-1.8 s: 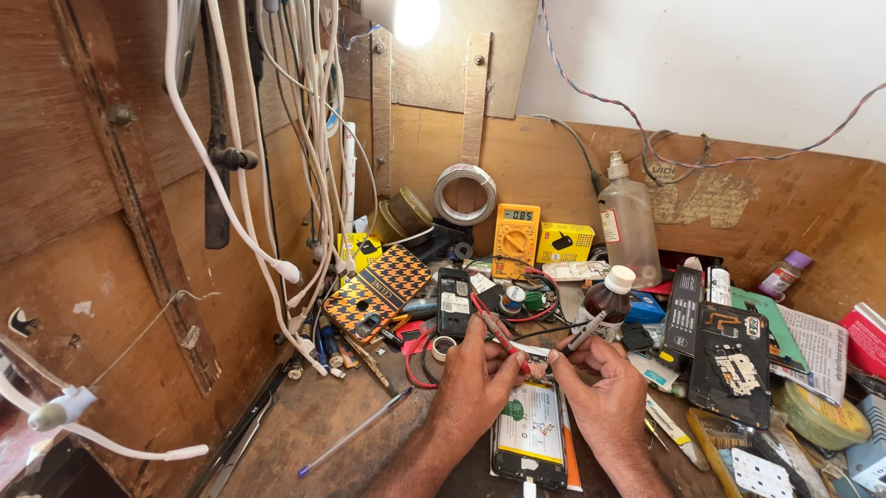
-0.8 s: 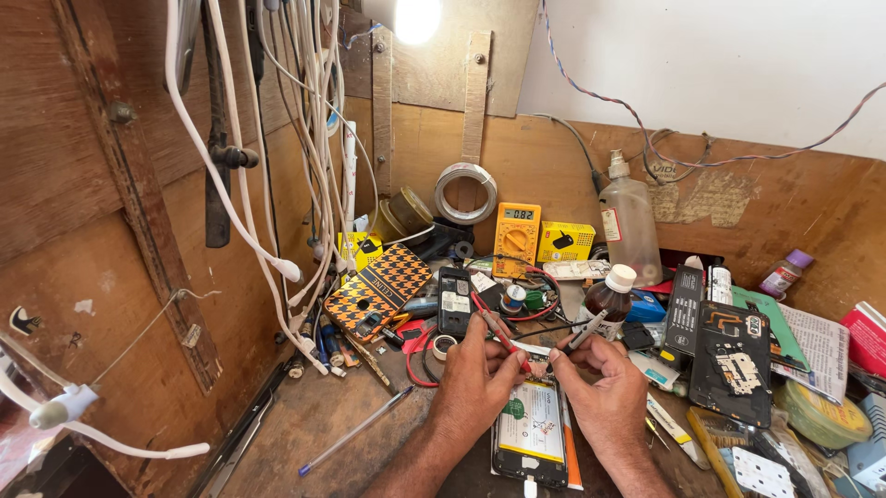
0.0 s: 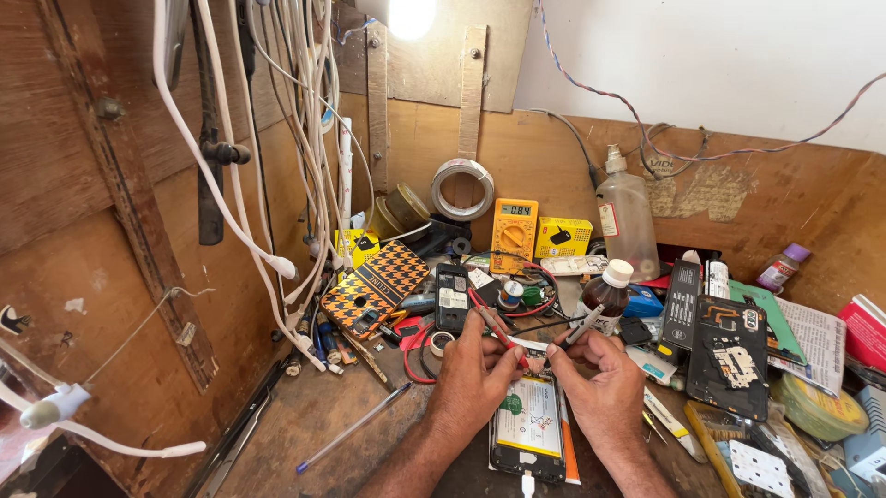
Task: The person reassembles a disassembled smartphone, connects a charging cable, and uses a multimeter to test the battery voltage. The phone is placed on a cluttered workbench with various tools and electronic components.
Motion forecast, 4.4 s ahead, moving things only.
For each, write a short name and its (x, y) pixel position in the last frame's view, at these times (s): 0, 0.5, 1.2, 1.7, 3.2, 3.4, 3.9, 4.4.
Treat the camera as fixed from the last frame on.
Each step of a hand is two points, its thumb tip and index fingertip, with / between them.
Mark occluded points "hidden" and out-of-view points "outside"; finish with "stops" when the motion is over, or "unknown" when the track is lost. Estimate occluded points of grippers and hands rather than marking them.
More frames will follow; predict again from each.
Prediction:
red multimeter probe: (493, 325) (493, 322) (495, 327) (494, 323) (496, 325) (497, 326) (509, 321) (452, 306)
black multimeter probe: (583, 326) (580, 323) (581, 323) (583, 322) (585, 320) (582, 323) (548, 318) (499, 313)
left hand: (517, 349)/(499, 336) (517, 348)/(500, 325) (516, 348)/(496, 330) (517, 348)/(502, 329) (517, 348)/(502, 329) (520, 349)/(500, 333) (529, 334)/(522, 321) (448, 271)/(434, 282)
right hand: (553, 353)/(559, 345) (552, 347)/(562, 345) (550, 348)/(560, 342) (551, 348)/(559, 341) (552, 346)/(560, 342) (555, 349)/(561, 341) (550, 346)/(551, 324) (574, 340)/(572, 331)

